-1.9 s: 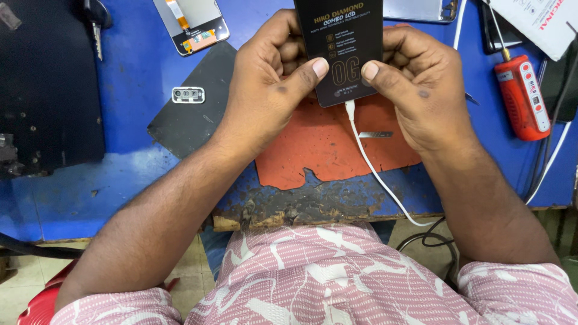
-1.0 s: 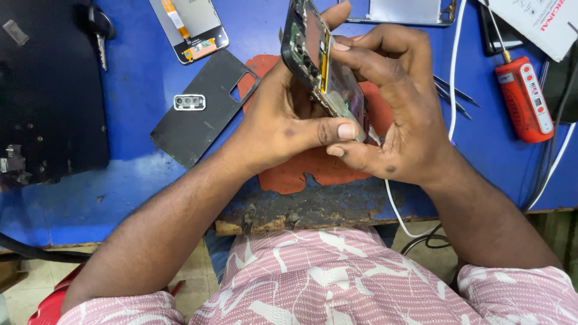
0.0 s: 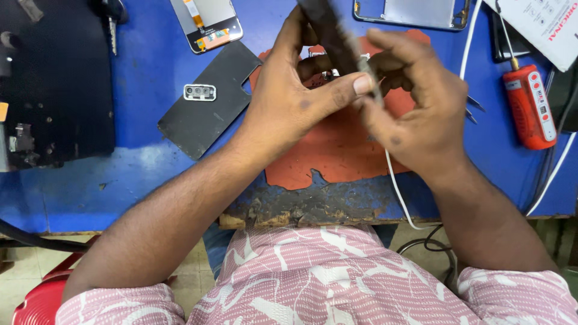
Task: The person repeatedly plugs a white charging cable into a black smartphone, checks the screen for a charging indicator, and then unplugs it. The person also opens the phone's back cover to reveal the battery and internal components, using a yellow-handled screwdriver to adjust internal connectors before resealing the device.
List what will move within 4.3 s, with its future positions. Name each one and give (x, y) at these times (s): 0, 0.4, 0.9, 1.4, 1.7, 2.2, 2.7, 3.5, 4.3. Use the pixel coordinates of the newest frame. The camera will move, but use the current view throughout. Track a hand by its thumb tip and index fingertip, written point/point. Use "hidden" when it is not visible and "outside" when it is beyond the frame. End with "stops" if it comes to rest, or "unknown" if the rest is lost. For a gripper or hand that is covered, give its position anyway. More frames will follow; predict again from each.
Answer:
black smartphone: (339, 43) (355, 42) (357, 40) (355, 35) (355, 37) (354, 38) (351, 41) (340, 48) (341, 49)
white charging cable: (395, 184) (382, 182) stops
left hand: (359, 80)/outside (331, 60)/(328, 10) (333, 60)/(327, 19) (333, 60)/(325, 11) (332, 62)/(325, 12) (332, 62)/(326, 11) (328, 47)/(331, 34) (295, 9)/(302, 6) (301, 13)/(304, 15)
right hand: (351, 94)/(375, 34) (375, 74)/(390, 22) (387, 66)/(385, 35) (379, 73)/(378, 47) (379, 74)/(378, 48) (379, 75)/(377, 48) (377, 78)/(375, 49) (371, 87)/(364, 59) (370, 87)/(369, 40)

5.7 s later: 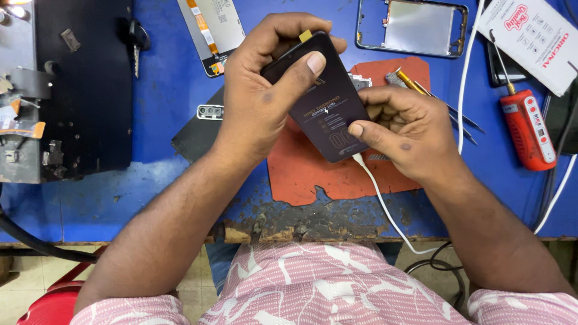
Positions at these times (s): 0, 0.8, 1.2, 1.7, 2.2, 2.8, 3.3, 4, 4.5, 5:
black smartphone: (321, 99) (313, 91) (314, 89) (312, 87) (318, 88) (319, 87) (319, 86) (317, 87) stops
white charging cable: (385, 208) (383, 203) (385, 201) (387, 197) (395, 191) (398, 189) (399, 189) (398, 188) (394, 190) (392, 190)
left hand: (316, 60)/(317, 35) (300, 45)/(297, 34) (299, 45)/(294, 36) (295, 45)/(290, 36) (298, 48)/(292, 38) (298, 51)/(289, 41) (297, 51)/(288, 42) (296, 50)/(287, 37) (292, 46)/(286, 37) (286, 43)/(281, 34)
right hand: (357, 128)/(353, 101) (353, 134)/(345, 103) (351, 133)/(347, 105) (357, 126)/(348, 102) (353, 125)/(351, 109) (361, 117)/(354, 101) (362, 117)/(355, 100) (363, 113)/(355, 99) (371, 108)/(354, 100) (394, 94)/(356, 95)

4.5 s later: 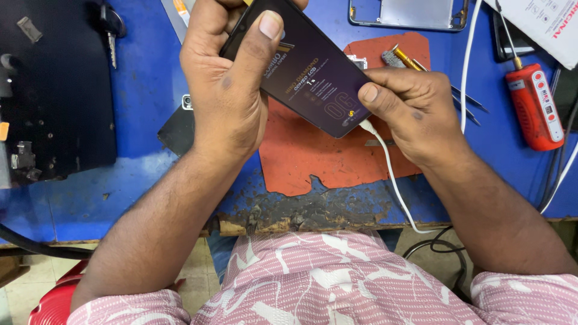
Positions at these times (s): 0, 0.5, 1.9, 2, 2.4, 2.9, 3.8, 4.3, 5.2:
black smartphone: (303, 70) (302, 67) (295, 62) (294, 61) (293, 62) (318, 37) (338, 34) (326, 41) (343, 89)
white charging cable: (392, 178) (391, 178) (388, 178) (389, 178) (388, 178) (393, 171) (386, 174) (383, 177) (386, 211)
left hand: (272, 20)/(266, 10) (267, 18)/(262, 8) (260, 8)/(254, 12) (258, 10)/(251, 12) (258, 13)/(246, 7) (270, 20)/outside (337, 88)/(337, 51) (327, 76)/(321, 44) (348, 112)/(345, 72)
right hand: (368, 88)/(350, 80) (393, 71)/(352, 75) (373, 86)/(350, 72) (371, 88)/(353, 71) (367, 89)/(357, 72) (387, 73)/(376, 57) (384, 79)/(382, 59) (364, 92)/(366, 72) (392, 105)/(394, 108)

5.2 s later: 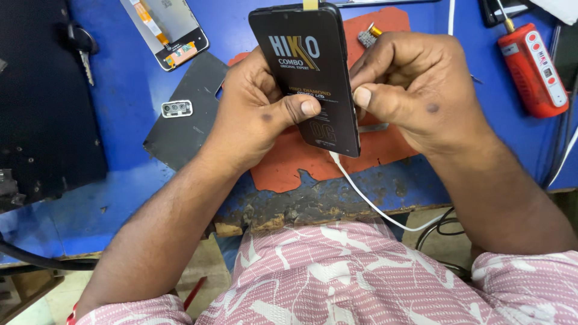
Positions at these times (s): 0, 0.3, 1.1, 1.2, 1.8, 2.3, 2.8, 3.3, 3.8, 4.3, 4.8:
black smartphone: (309, 79) (307, 79) (302, 63) (297, 59) (298, 46) (322, 24) (320, 24) stops
white charging cable: (367, 202) (365, 199) (361, 194) (358, 188) (351, 183) (361, 175) stops
left hand: (317, 102)/(312, 60) (318, 103)/(311, 62) (309, 77)/(294, 45) (304, 68)/(290, 39) (269, 43)/(291, 37) (311, 85)/(312, 47) (311, 86)/(312, 50) stops
right hand: (361, 90)/(365, 93) (359, 93)/(363, 94) (364, 60)/(350, 58) (351, 73)/(337, 60) (335, 83)/(328, 42) (346, 63)/(349, 20) stops

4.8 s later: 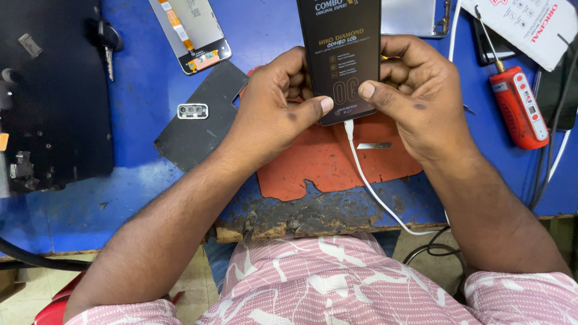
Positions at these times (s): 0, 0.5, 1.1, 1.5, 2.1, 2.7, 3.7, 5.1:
black smartphone: (341, 42) (341, 43) (333, 49) (343, 65) (349, 73) (348, 78) (345, 60) (347, 62)
white charging cable: (369, 188) (370, 187) (370, 188) (374, 199) (375, 202) (374, 203) (367, 196) (368, 195)
left hand: (329, 103)/(332, 71) (326, 102)/(332, 66) (325, 94)/(328, 57) (327, 106)/(340, 61) (331, 111)/(344, 68) (330, 114)/(344, 75) (332, 104)/(337, 61) (317, 109)/(334, 71)
right hand: (363, 85)/(366, 47) (364, 87)/(366, 48) (360, 92)/(365, 59) (390, 78)/(383, 81) (392, 87)/(395, 95) (391, 91)/(397, 98) (365, 94)/(367, 72) (364, 96)/(366, 73)

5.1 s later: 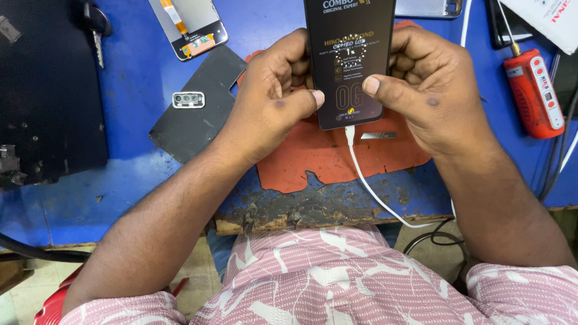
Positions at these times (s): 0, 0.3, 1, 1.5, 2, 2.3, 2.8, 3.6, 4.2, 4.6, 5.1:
black smartphone: (350, 46) (350, 46) (346, 44) (344, 44) (346, 43) (346, 44) (347, 44) (359, 52) (327, 59) (327, 57) (331, 57)
white charging cable: (369, 189) (370, 189) (368, 196) (361, 202) (363, 204) (363, 205) (364, 204) (389, 206) (415, 210) (420, 210) (420, 209)
left hand: (317, 97)/(335, 55) (317, 97)/(335, 56) (314, 96)/(335, 53) (306, 98)/(334, 54) (307, 97)/(335, 56) (309, 98)/(335, 57) (316, 94)/(334, 53) (349, 96)/(328, 18) (338, 106)/outside (329, 107)/outside (324, 107)/outside
right hand: (368, 83)/(370, 57) (368, 84)/(370, 56) (365, 86)/(362, 52) (358, 91)/(351, 58) (359, 89)/(353, 58) (360, 89)/(353, 56) (363, 86)/(355, 50) (377, 99)/(384, 61) (350, 124)/(340, 61) (352, 124)/(338, 61) (346, 131)/(343, 63)

